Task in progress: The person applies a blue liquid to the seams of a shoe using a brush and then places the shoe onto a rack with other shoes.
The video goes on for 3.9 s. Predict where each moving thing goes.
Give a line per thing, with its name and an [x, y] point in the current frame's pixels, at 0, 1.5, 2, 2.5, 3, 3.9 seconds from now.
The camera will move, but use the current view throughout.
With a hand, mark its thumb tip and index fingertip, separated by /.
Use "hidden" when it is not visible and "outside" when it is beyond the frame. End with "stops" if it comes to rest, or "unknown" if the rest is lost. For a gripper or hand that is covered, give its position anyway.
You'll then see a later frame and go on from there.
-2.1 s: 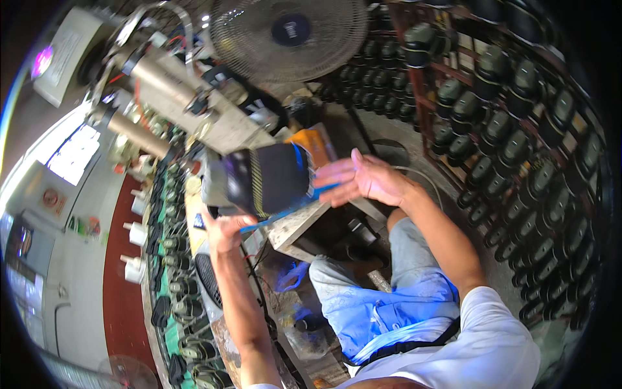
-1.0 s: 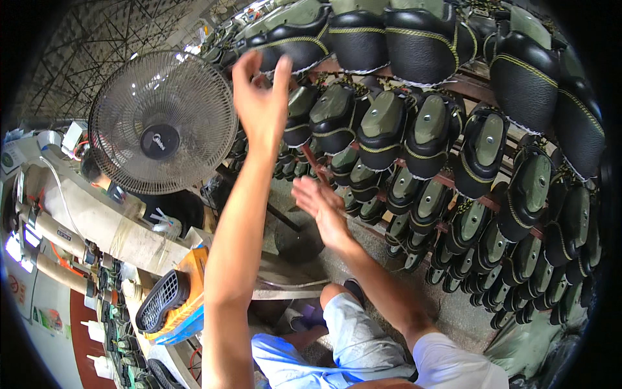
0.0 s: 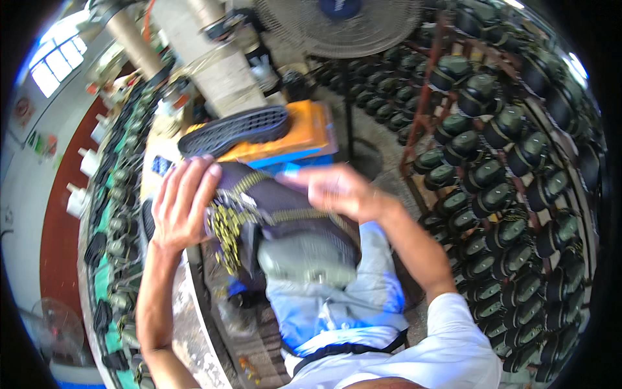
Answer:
black shoe upper on green last: [277, 226] [226, 121] [226, 120] [236, 118] [239, 115] [231, 120]
orange and blue turntable block: [282, 141] [282, 141] [282, 141] [282, 141] [282, 141] [227, 176]
black rubber sole: [235, 131] [237, 144] [236, 144] [243, 142] [245, 140] [238, 143]
left hand: [219, 199]/[216, 163] [182, 156]/[183, 126] [185, 157]/[186, 123] [215, 152]/[195, 127] [218, 150]/[201, 128] [188, 145]/[185, 124]
right hand: [305, 201]/[284, 177] [283, 127]/[282, 102] [284, 126]/[283, 105] [282, 128]/[280, 101] [283, 128]/[281, 102] [292, 123]/[290, 101]

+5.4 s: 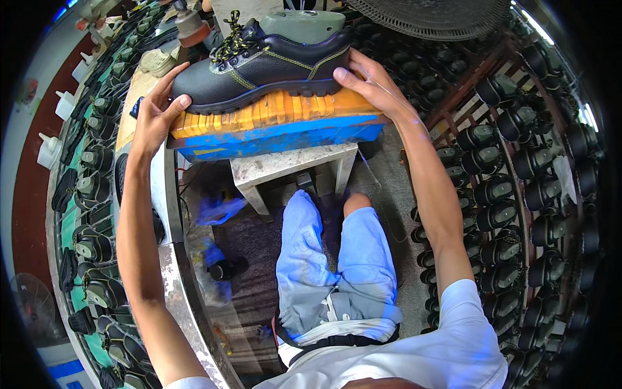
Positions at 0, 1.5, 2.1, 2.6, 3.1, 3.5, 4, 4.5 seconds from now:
black shoe upper on green last: [264, 64] [276, 73] stops
blue-tipped applicator pen with tube: hidden [413, 191] [394, 168] [287, 156] [324, 113] [346, 145] [288, 136] [332, 105]
orange and blue turntable block: [277, 122] [313, 138] [316, 135] [270, 139] [276, 113] [306, 126] [285, 117] [295, 104]
black rubber sole: [267, 94] [290, 91] stops
left hand: [192, 97]/[189, 65] [378, 193]/[378, 167] [386, 187]/[388, 160] [205, 189]/[203, 175] [225, 144]/[174, 129] [248, 125]/[227, 106] [186, 165]/[191, 149] [184, 142]/[187, 129]
right hand: [330, 76]/[332, 49] [415, 186]/[388, 167] [389, 161]/[370, 147] [278, 155]/[260, 148] [316, 107]/[302, 98] [343, 144]/[327, 129] [284, 130]/[266, 122] [327, 104]/[313, 90]

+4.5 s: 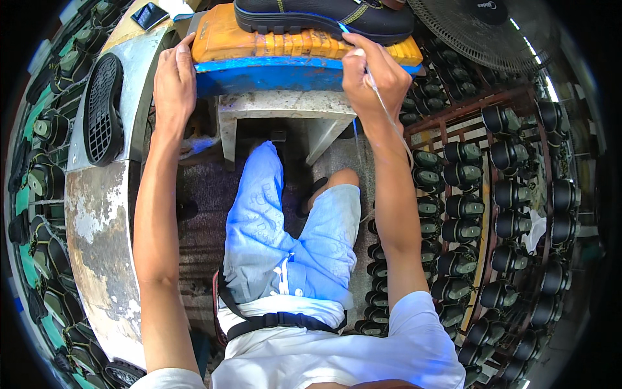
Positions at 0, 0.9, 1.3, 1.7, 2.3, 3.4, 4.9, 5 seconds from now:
black shoe upper on green last: [326, 12] [326, 12] [331, 2] [389, 5] [567, 157] [578, 171] hidden hidden
black shoe upper on green last: hidden hidden [566, 229] [566, 229] [566, 229] [496, 238] outside outside
blue-tipped applicator pen with tube: [361, 56] [387, 117] [381, 36] hidden hidden hidden hidden hidden
orange and blue turntable block: [303, 56] [279, 51] [286, 64] stops
black rubber sole: [319, 26] [319, 26] [319, 26] [319, 26] [319, 26] [319, 26] [303, 29] [306, 29]
left hand: [184, 45]/[191, 37] [231, 116]/[225, 93] [282, 10]/outside [376, 32]/outside [559, 144]/[564, 118] [442, 211]/[503, 205] [260, 20]/outside [263, 18]/outside
right hand: [355, 53]/[348, 35] [331, 72]/[343, 53] [315, 46]/[359, 28] [351, 41]/[367, 17] [549, 156]/[546, 137] [480, 260]/[467, 223] [353, 49]/[363, 24] [358, 49]/[366, 26]

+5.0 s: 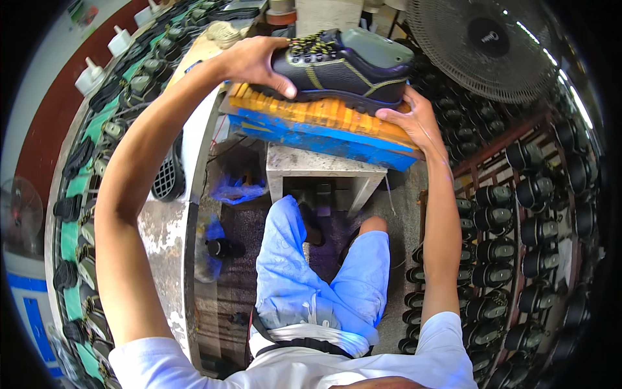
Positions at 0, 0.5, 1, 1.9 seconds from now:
black shoe upper on green last: [338, 68] [327, 69] stops
black rubber sole: [330, 98] [318, 97] [318, 95] [322, 100]
left hand: [293, 92]/[284, 49] [257, 80]/[267, 46] [254, 73]/[260, 46] [247, 92]/[259, 53]
right hand: [376, 113]/[383, 87] [376, 112]/[383, 87] [372, 109]/[380, 82] [380, 101]/[382, 80]

